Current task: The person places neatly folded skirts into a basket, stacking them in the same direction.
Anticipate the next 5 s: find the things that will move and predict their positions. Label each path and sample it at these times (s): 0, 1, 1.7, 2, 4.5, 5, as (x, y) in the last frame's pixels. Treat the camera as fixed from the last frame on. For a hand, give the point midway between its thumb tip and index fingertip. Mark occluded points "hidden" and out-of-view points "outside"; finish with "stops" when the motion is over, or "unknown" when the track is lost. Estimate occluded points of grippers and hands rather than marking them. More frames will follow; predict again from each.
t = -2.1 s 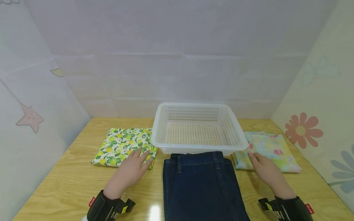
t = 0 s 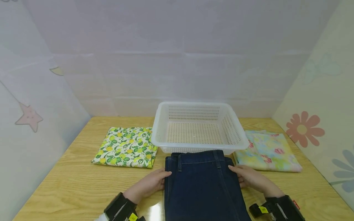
left hand: (173, 171) (179, 173) (182, 175) (183, 175) (180, 176) (177, 169)

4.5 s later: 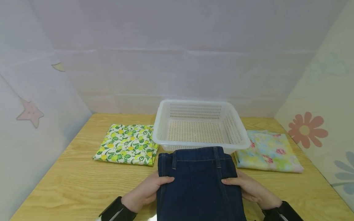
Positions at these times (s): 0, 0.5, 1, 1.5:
folded dark blue denim skirt: (200, 187) (200, 184) (199, 165) (199, 149)
left hand: (180, 175) (177, 168) (178, 152) (178, 137)

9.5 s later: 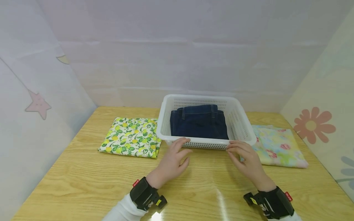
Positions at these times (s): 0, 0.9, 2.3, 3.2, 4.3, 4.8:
left hand: (194, 156) (190, 168) (173, 155) (149, 134) (149, 135) (148, 138)
right hand: (232, 153) (222, 169) (224, 173) stops

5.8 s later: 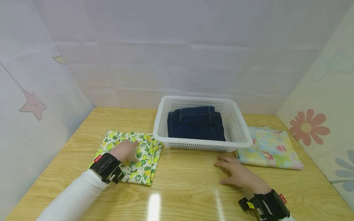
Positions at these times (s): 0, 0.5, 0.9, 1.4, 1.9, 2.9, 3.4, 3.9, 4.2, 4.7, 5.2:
folded lemon-print skirt: (127, 157) (132, 168) (140, 176) (150, 178) (158, 180) (180, 181) (188, 181) (193, 181) stops
left hand: (141, 153) (142, 165) (153, 172) (163, 175) (173, 177) (194, 177) (202, 176) (207, 175) (207, 173) (193, 167) (170, 163)

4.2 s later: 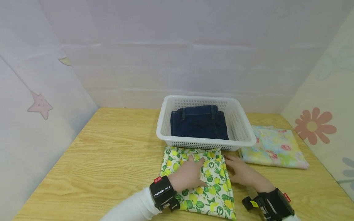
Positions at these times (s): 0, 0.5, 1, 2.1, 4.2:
left hand: (209, 172) (195, 165) (173, 162) (173, 165) unknown

